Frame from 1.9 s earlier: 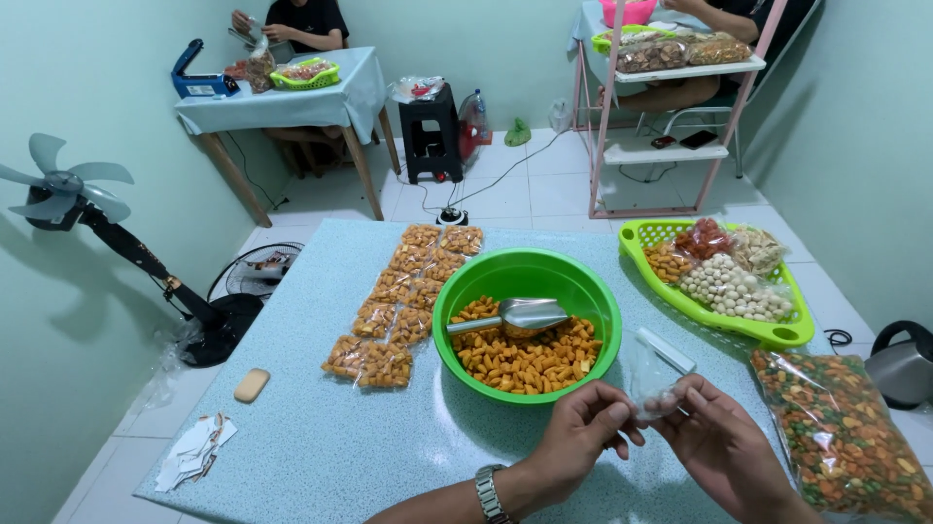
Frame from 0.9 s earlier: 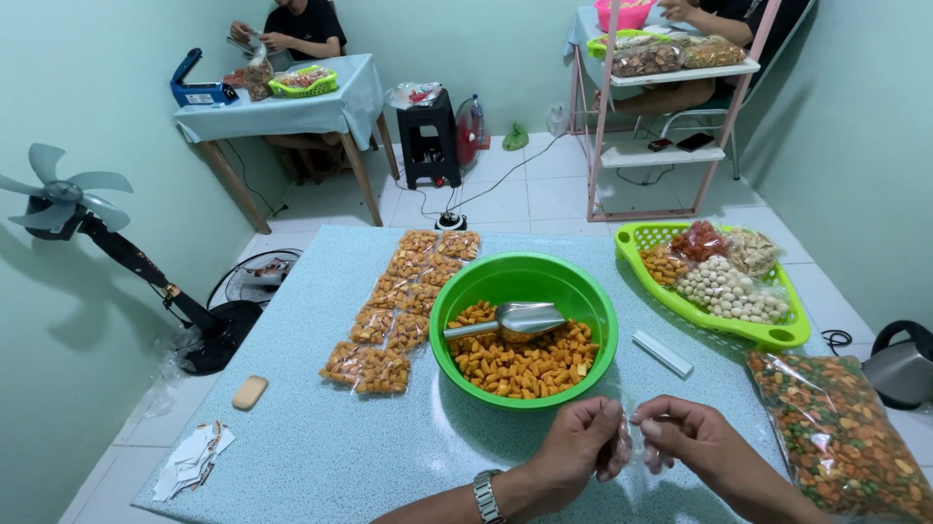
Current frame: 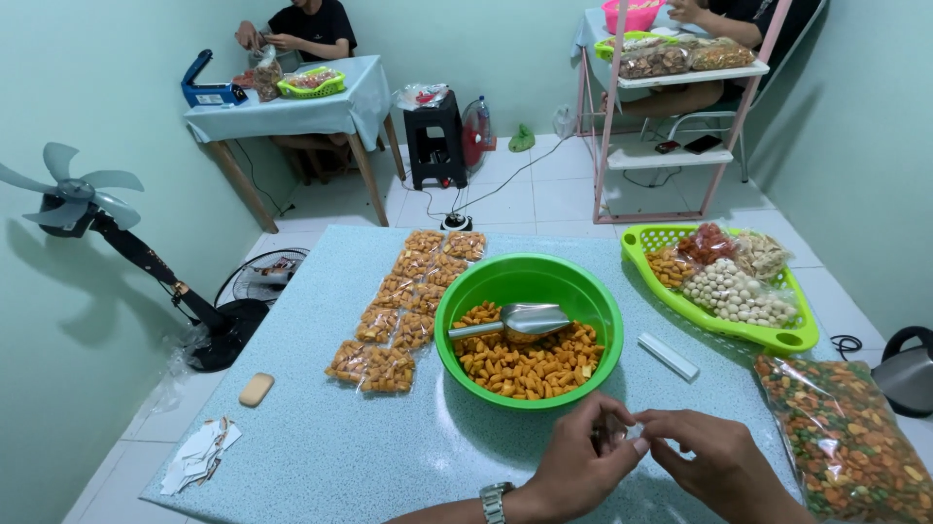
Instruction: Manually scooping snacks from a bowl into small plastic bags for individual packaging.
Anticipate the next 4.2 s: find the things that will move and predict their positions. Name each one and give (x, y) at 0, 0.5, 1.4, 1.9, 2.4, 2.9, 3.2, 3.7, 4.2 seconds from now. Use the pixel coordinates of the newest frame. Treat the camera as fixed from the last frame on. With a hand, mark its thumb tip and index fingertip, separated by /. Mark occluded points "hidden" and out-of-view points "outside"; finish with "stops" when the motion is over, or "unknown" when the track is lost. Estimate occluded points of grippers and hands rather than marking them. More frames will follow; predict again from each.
small clear plastic bag: (624, 432) (628, 415) (629, 459) (629, 485) (630, 471) (649, 487) (647, 499) (643, 503) (646, 495)
left hand: (647, 441)/(632, 425) (628, 437)/(615, 421) (652, 469)/(623, 469) (638, 439)/(632, 452) (614, 420)/(609, 443) (619, 483)/(614, 495) (613, 496)/(644, 506) (626, 507)/(625, 504) (631, 487)/(628, 497)
right hand: (646, 443)/(640, 434) (638, 452)/(634, 422) (658, 443)/(642, 421) (666, 449)/(651, 469) (659, 484)/(664, 471) (674, 495)/(680, 464) (676, 502)/(667, 502) (672, 488)/(671, 503) (670, 472)/(663, 485)

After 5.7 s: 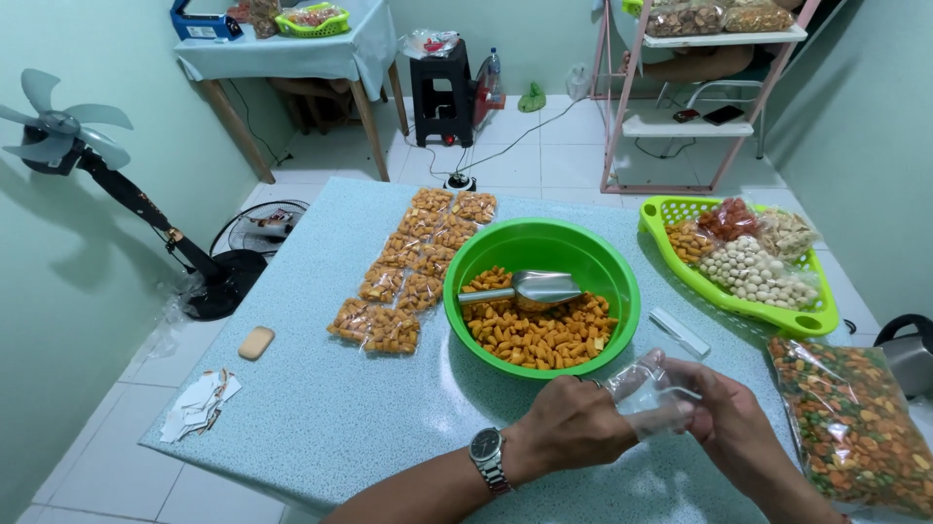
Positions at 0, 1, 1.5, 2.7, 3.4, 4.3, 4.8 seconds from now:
small clear plastic bag: (652, 396) (657, 419) (670, 419) (644, 430) (669, 431) (654, 438) (656, 440)
left hand: (654, 421)/(694, 409) (649, 438)/(646, 432) (654, 452)/(663, 453) (658, 487)/(637, 473) (658, 461)/(658, 449) (641, 429)/(643, 435) (637, 441)/(670, 435)
right hand: (706, 370)/(655, 371) (649, 473)/(687, 357) (648, 448)/(638, 372) (657, 439)/(640, 429) (633, 468)/(649, 359) (646, 463)/(627, 399) (647, 467)/(622, 393)

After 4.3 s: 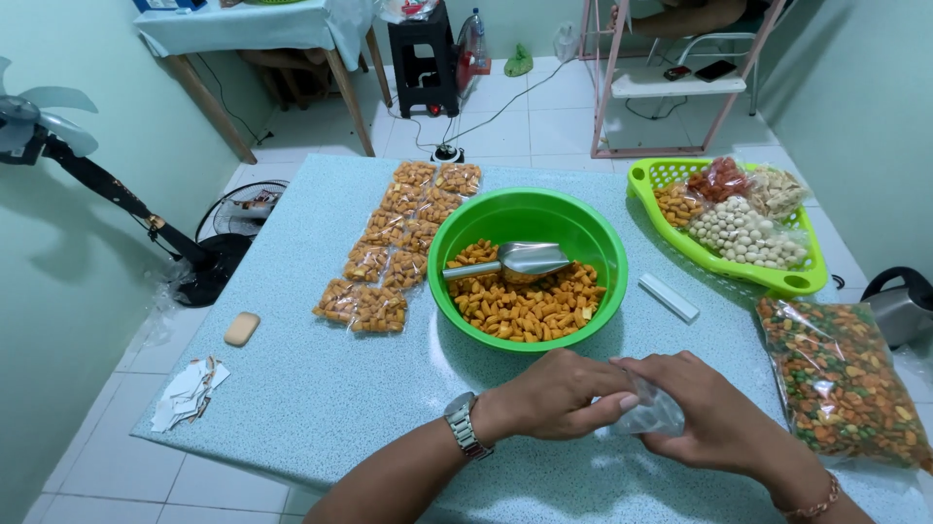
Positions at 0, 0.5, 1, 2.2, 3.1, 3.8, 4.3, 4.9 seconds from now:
small clear plastic bag: (644, 408) (647, 409) (655, 406) (665, 397) (661, 376) (665, 372) (660, 396) (649, 387)
left hand: (631, 401)/(633, 406) (627, 411)/(661, 404) (623, 423)/(649, 391) (627, 404)/(657, 372) (628, 397)/(650, 353) (620, 381)/(649, 343) (633, 404)/(656, 378) (631, 402)/(652, 367)
right hand: (638, 431)/(617, 370) (639, 435)/(613, 364) (637, 433)/(624, 365) (645, 429)/(633, 333) (699, 375)/(679, 348) (700, 351)/(691, 328) (675, 385)/(665, 371) (672, 389)/(667, 381)

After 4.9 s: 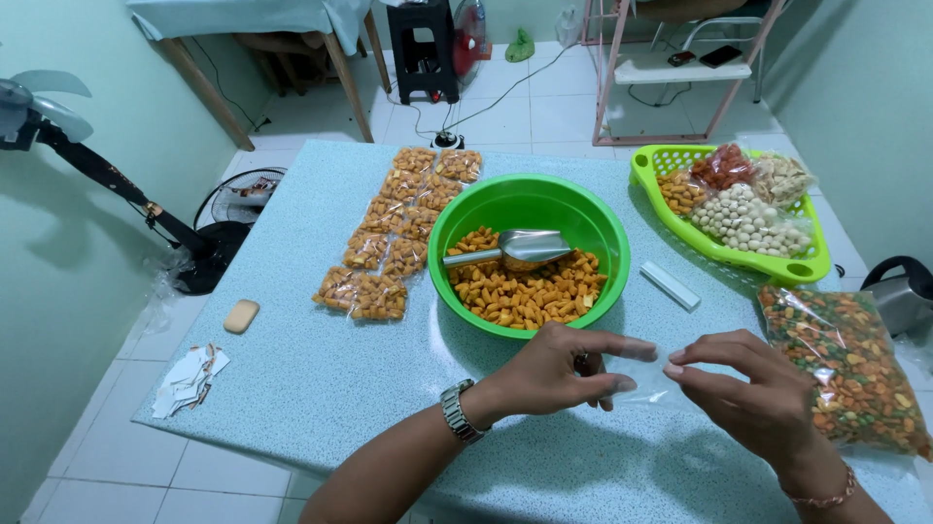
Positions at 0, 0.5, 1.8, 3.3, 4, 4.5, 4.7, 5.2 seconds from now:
small clear plastic bag: (650, 376) (638, 365) (633, 313) (652, 358) (655, 353) (649, 362) (647, 364) (652, 341)
left hand: (632, 391)/(653, 355) (632, 383)/(652, 347) (610, 334)/(613, 291) (629, 368)/(649, 342) (613, 355)/(640, 327) (625, 365)/(642, 353) (617, 359)/(641, 356) (621, 368)/(648, 338)
right hand: (673, 378)/(668, 369) (664, 392)/(652, 382) (678, 366)/(669, 357) (680, 361)/(670, 311) (696, 354)/(677, 332) (692, 369)/(664, 349) (666, 389)/(654, 366) (683, 370)/(676, 340)

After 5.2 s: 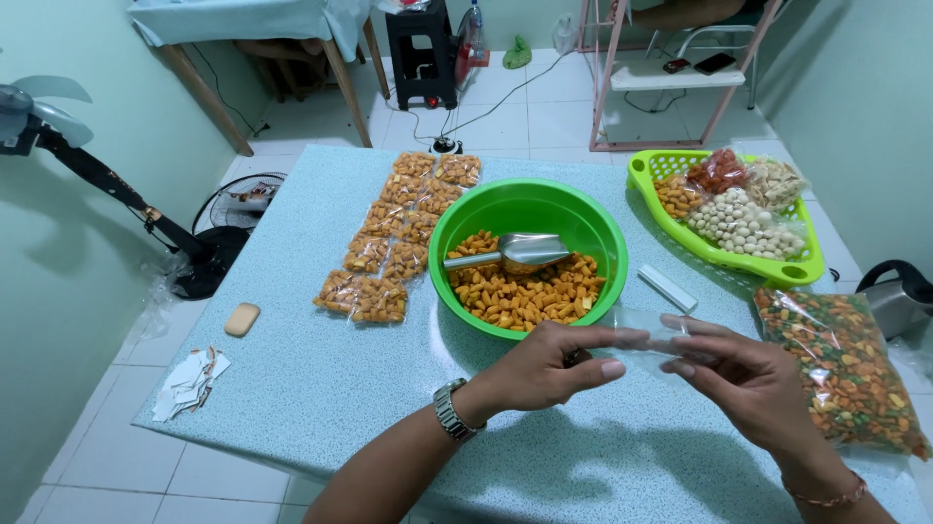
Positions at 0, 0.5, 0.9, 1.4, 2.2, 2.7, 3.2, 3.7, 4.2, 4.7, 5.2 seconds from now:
small clear plastic bag: (650, 342) (648, 347) (655, 364) (655, 373) (651, 370) (650, 373) (654, 371) (666, 379) (652, 405) (647, 410) (651, 418)
left hand: (620, 368)/(646, 339) (624, 379)/(648, 343) (620, 363)/(654, 334) (622, 360)/(658, 348) (617, 352)/(653, 340) (615, 349)/(651, 339) (616, 350)/(652, 338) (620, 366)/(657, 350) (637, 447)/(672, 425) (635, 450)/(675, 406) (632, 408)/(646, 426)
right hand: (680, 371)/(673, 341) (679, 374)/(678, 360) (693, 395)/(711, 371) (679, 374)/(675, 362) (675, 373)/(690, 343) (675, 372)/(688, 364) (674, 375)/(683, 359) (744, 363)/(699, 319) (665, 414)/(611, 375) (648, 426)/(608, 363) (704, 388)/(639, 348)

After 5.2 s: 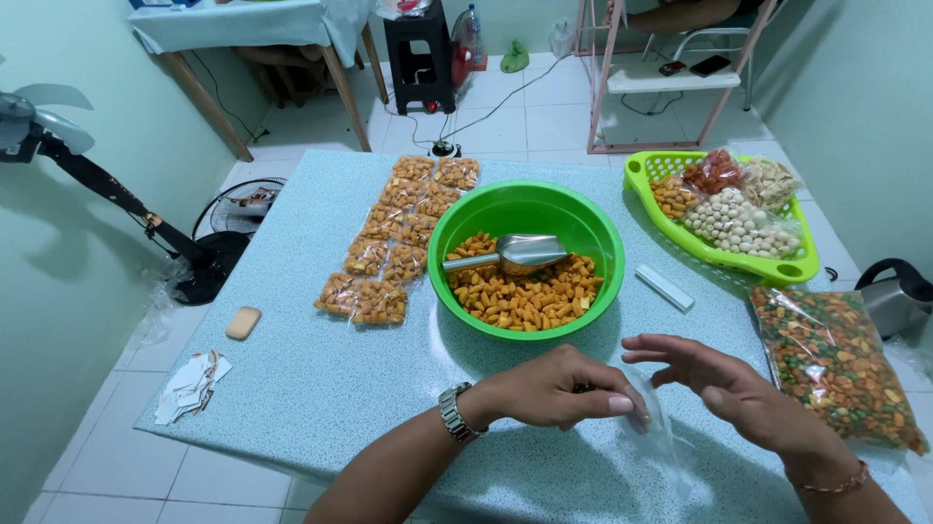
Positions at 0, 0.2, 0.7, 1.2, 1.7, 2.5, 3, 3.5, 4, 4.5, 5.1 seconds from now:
small clear plastic bag: (647, 415) (637, 443) (640, 464) (634, 464) (651, 423) (644, 396) (640, 407) (642, 405) (647, 393) (644, 390) (652, 361)
left hand: (629, 404)/(642, 423) (627, 421)/(638, 443) (625, 423)/(633, 442) (620, 422)/(622, 444) (626, 404)/(630, 407) (632, 418)/(638, 388) (625, 463)/(626, 435) (625, 457)/(614, 428) (632, 435)/(625, 405) (632, 424)/(621, 401) (564, 294)/(562, 267)
right hand: (699, 385)/(636, 346) (664, 414)/(633, 382) (672, 449)/(669, 418) (674, 439)/(653, 411) (698, 373)/(628, 329) (619, 419)/(612, 344) (617, 436)/(601, 363) (619, 432)/(606, 368) (624, 415)/(624, 362) (615, 418)/(627, 332) (619, 375)/(637, 317)

